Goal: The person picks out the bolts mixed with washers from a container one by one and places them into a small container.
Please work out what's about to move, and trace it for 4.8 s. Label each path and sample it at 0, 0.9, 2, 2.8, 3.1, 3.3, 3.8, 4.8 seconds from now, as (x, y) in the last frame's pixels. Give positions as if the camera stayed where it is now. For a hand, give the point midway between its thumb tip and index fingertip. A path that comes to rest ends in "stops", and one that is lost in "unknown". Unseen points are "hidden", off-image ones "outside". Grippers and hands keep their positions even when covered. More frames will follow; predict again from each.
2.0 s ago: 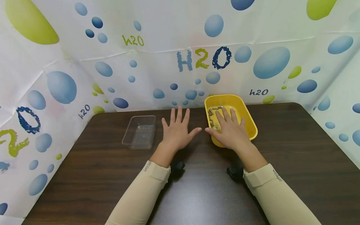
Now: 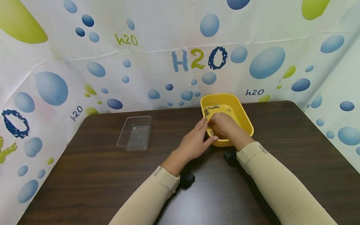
metal bolt: hidden hidden hidden (206, 119) (206, 119) (205, 118) (200, 118) (156, 122)
right hand: (205, 126) (204, 124) (204, 121) (203, 122) (202, 119) (202, 119) (197, 119) (154, 123)

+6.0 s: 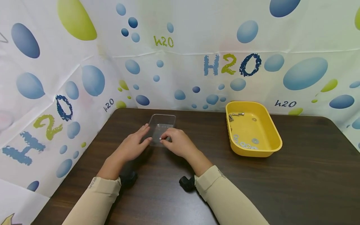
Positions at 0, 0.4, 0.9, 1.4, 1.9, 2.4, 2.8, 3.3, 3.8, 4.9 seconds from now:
right hand: (156, 140) (156, 140) (157, 139) (156, 139) (156, 139) (156, 140) (156, 140) (181, 129) (214, 117) (230, 121)

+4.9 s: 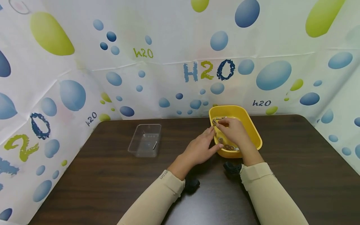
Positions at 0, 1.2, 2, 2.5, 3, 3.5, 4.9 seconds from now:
right hand: (213, 124) (212, 138) (213, 136) (213, 135) (212, 132) (212, 131) (214, 121)

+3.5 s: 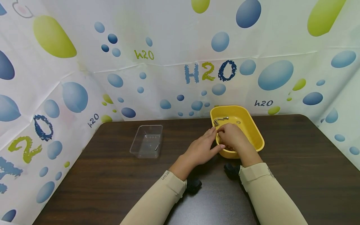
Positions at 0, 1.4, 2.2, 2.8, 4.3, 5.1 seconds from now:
small clear plastic container: (147, 141) (147, 141) (148, 142) (156, 144) (176, 136) (177, 136)
metal bolt: hidden (220, 123) (198, 126) (178, 138) (179, 141) (180, 141)
left hand: (216, 138) (193, 137) (135, 142) (144, 146) (163, 141) (163, 141)
right hand: (213, 133) (215, 123) (192, 127) (172, 138) (173, 142) (173, 141)

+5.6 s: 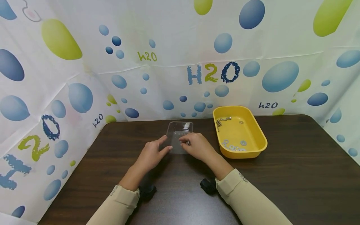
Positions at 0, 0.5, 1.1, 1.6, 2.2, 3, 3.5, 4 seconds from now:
metal bolt: (228, 119) (228, 119) (228, 119) (228, 119) (228, 119) (226, 124) (225, 120) (219, 107)
left hand: (165, 142) (168, 139) (211, 138) (221, 145) (220, 148) (221, 148) (221, 146) (220, 144)
right hand: (176, 142) (179, 133) (211, 93) (223, 101) (224, 118) (223, 126) (220, 117) (213, 106)

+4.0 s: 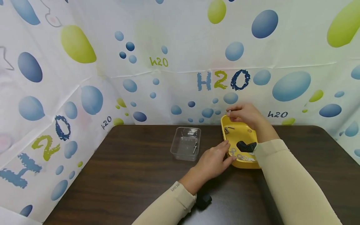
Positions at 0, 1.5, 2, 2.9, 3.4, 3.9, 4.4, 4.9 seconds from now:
metal bolt: (228, 113) (193, 132) (185, 139) hidden hidden hidden hidden (194, 148)
left hand: (229, 151) (173, 142) (173, 143) (172, 142) (172, 141) (172, 141) (171, 142) (179, 139)
right hand: (222, 112) (187, 133) (179, 140) (173, 147) (174, 148) (174, 148) (176, 140) (192, 126)

